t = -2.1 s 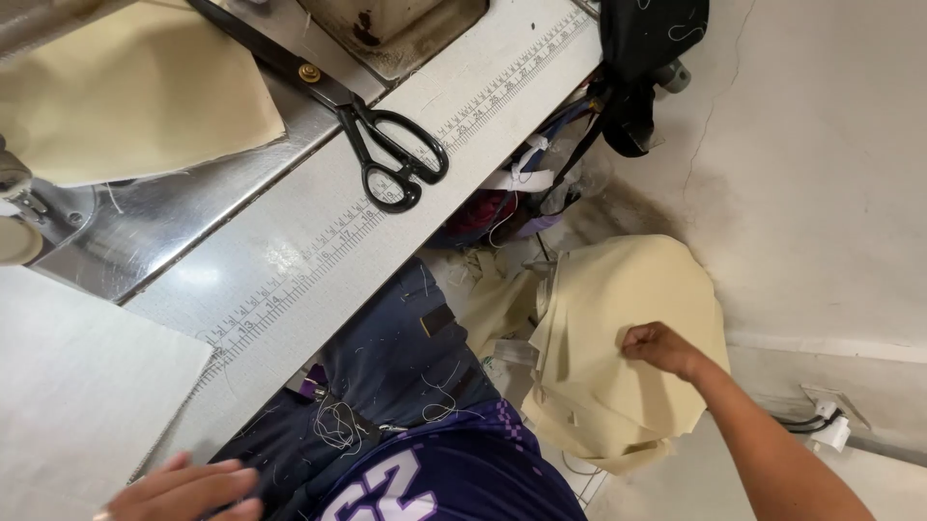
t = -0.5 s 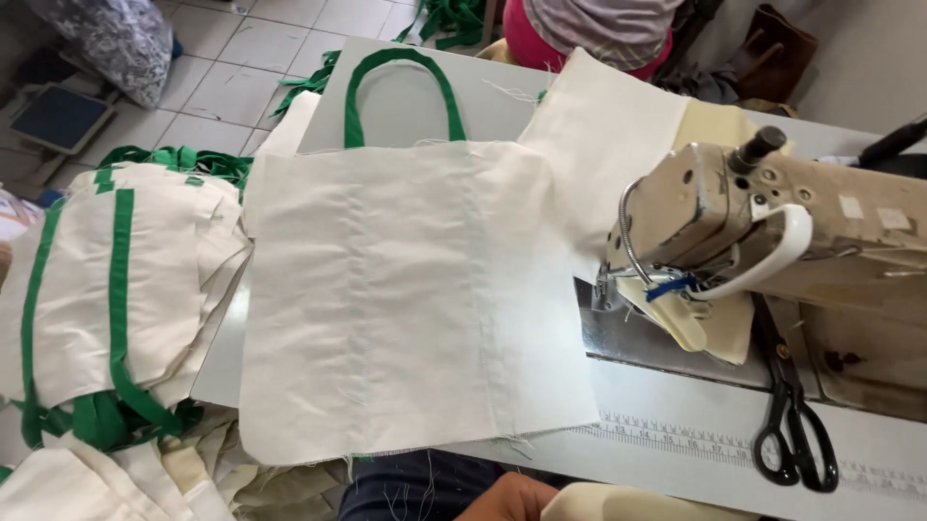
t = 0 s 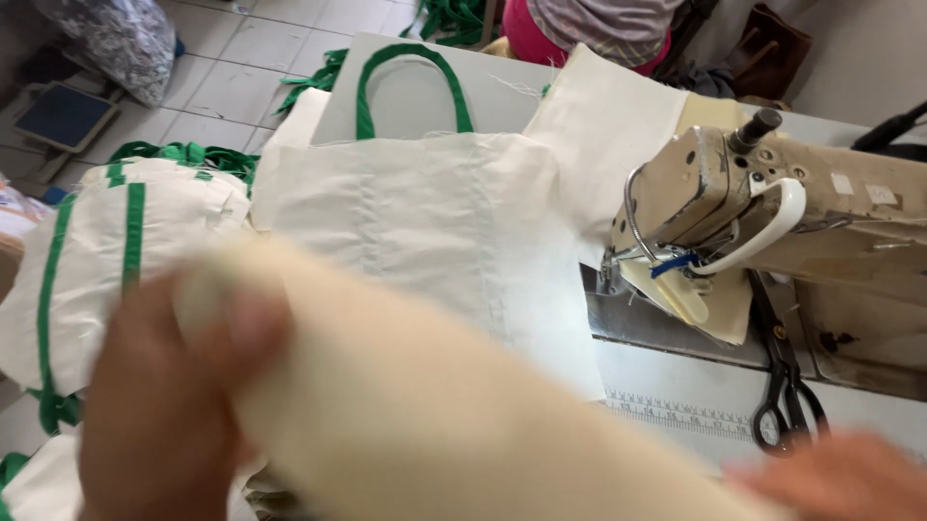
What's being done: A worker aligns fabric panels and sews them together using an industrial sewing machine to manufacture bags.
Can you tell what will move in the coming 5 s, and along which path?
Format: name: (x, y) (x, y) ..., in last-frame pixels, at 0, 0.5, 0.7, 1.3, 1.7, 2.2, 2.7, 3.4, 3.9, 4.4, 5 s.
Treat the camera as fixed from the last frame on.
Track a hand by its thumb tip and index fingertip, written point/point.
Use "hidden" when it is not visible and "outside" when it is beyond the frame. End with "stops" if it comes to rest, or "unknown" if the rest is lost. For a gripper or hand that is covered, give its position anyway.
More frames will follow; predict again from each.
beige fabric panel: (463, 412) (449, 262) (445, 219) (412, 268) (417, 269) (421, 273) (419, 281) (414, 283) (408, 283) (408, 284) (365, 304)

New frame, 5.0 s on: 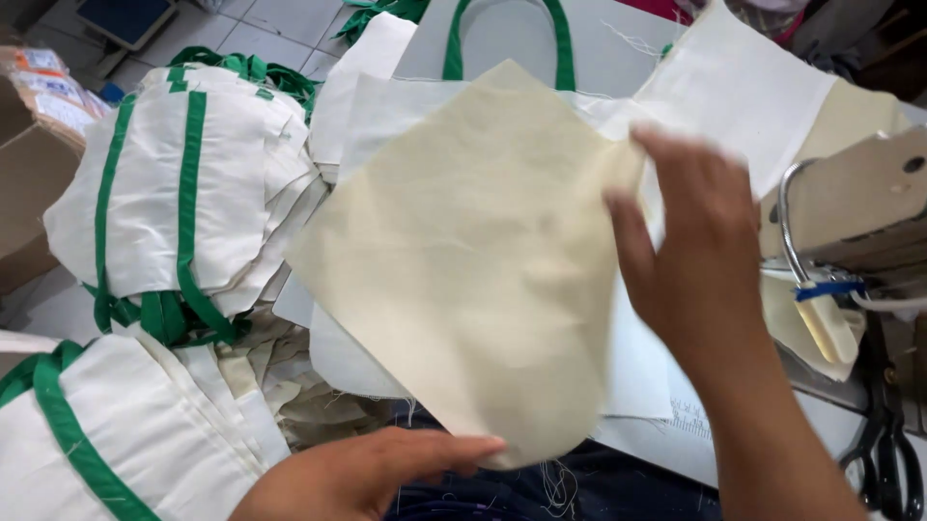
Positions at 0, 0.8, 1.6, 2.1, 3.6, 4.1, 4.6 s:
beige fabric panel: (471, 260) (507, 255) (494, 258) (501, 242) (499, 241) (500, 242) (515, 247)
left hand: outside/(484, 449) (426, 154)/(403, 160) (347, 225)/(312, 247) (368, 186)/(341, 195) (389, 79)/(375, 93) (382, 99)/(353, 112) (359, 125)/(347, 113)
right hand: (619, 206)/(636, 156) (541, 456)/(536, 454) (646, 413)/(693, 450) (639, 379)/(684, 417) (651, 356)/(666, 388) (649, 353)/(664, 384) (654, 349)/(672, 381)

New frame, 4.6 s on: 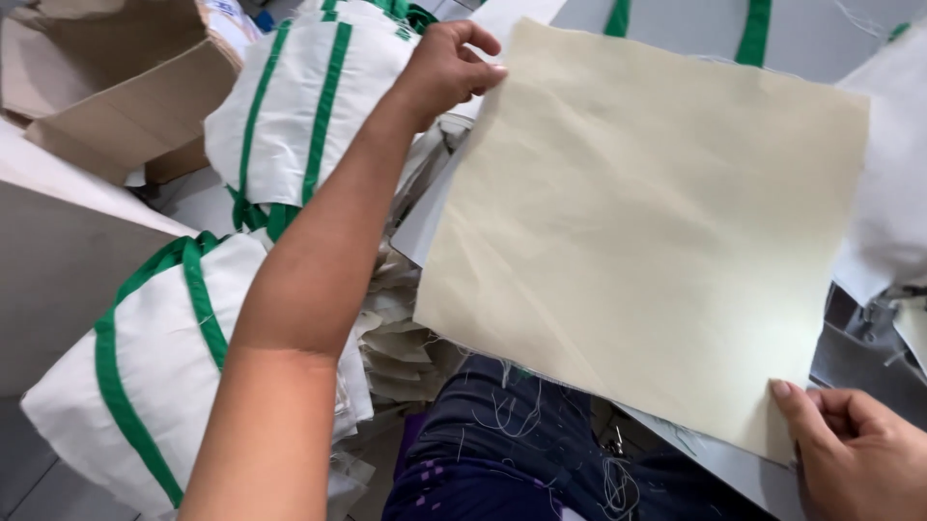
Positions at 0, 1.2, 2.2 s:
beige fabric panel: (645, 232) (628, 218) (634, 213)
left hand: (505, 73)/(496, 59) (504, 68)/(498, 35) (509, 66)/(501, 29)
right hand: (783, 379)/(796, 419) (782, 389)/(789, 424) (783, 390)/(816, 413)

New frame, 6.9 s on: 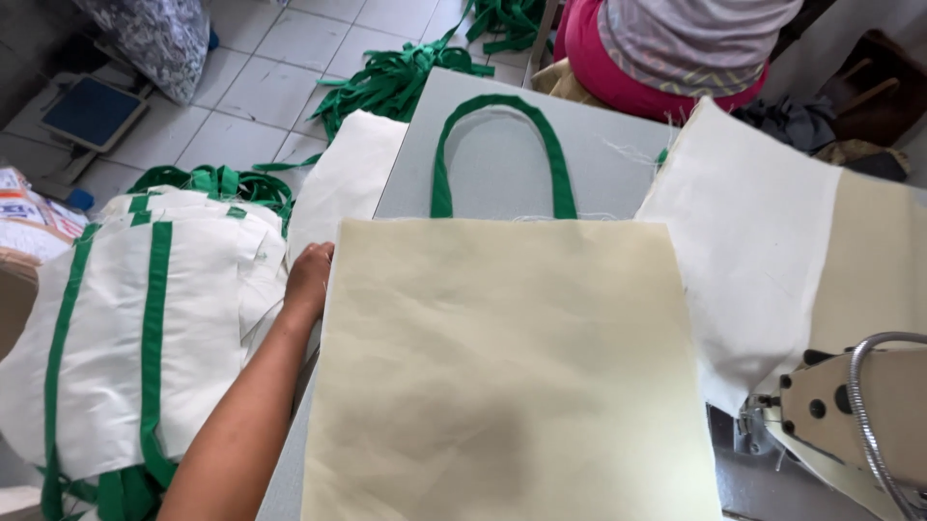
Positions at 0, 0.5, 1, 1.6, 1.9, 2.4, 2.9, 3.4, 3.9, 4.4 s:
small white fabric panel: (345, 174) (329, 172) (78, 362) hidden outside outside outside (546, 518) outside (556, 515)
left hand: (335, 259)/(345, 261) (282, 214)/(287, 218) outside unknown

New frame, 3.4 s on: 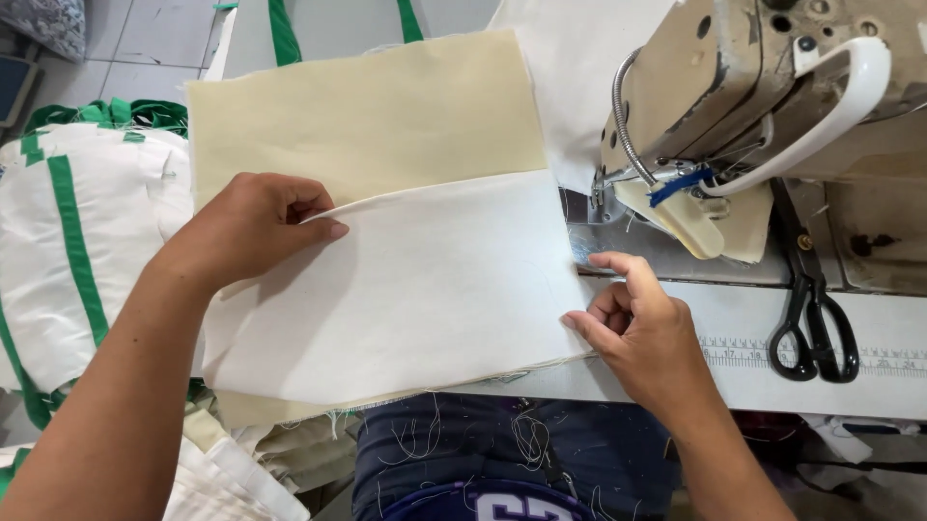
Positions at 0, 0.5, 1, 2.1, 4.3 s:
beige fabric panel: (369, 133) (369, 133) (369, 133) (369, 133) (454, 112)
small white fabric panel: (406, 289) (420, 300) (425, 295) (413, 300) (444, 275)
left hand: (324, 231)/(324, 235) (292, 243)/(283, 235) (251, 247)/(234, 249) (509, 171)/(492, 183) (582, 266)/(592, 187)
right hand: (575, 316)/(592, 264) (581, 322)/(602, 267) (577, 310)/(582, 284) (574, 318)/(572, 295) (706, 376)/(692, 342)

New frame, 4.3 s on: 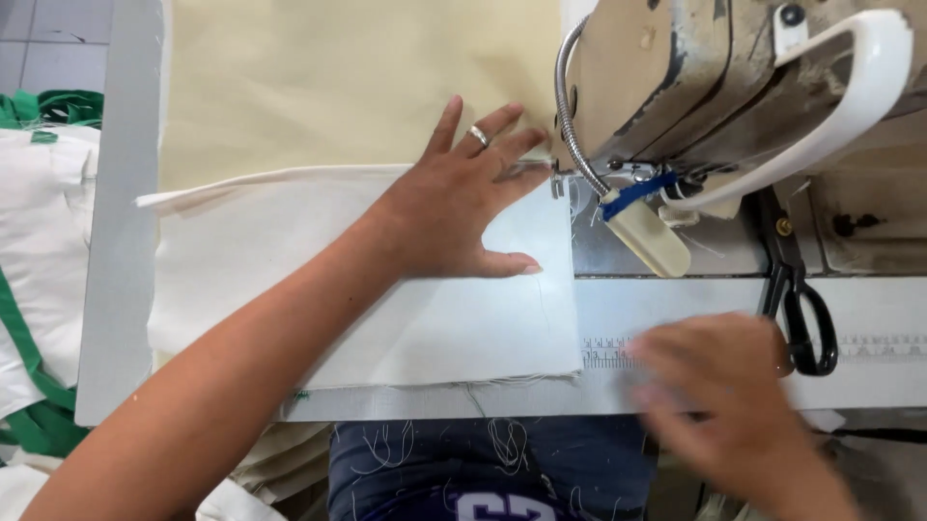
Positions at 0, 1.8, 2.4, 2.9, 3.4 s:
beige fabric panel: (355, 109) outside (333, 196) (301, 366) (286, 383)
white bag panel with green handle: hidden hidden hidden (204, 439) (84, 368)
small white fabric panel: (384, 289) (320, 80) (458, 278) (506, 345) (498, 347)
black scissors: (788, 268) (788, 268) (858, 285) (795, 384) (481, 270)
sewn white and beige bag panel: hidden hidden outside (319, 23) (328, 21)
left hand: (539, 271)/(547, 177) (516, 146)/(506, 64) (476, 342)/(415, 235) (346, 196)/(332, 134) (332, 213)/(337, 119)

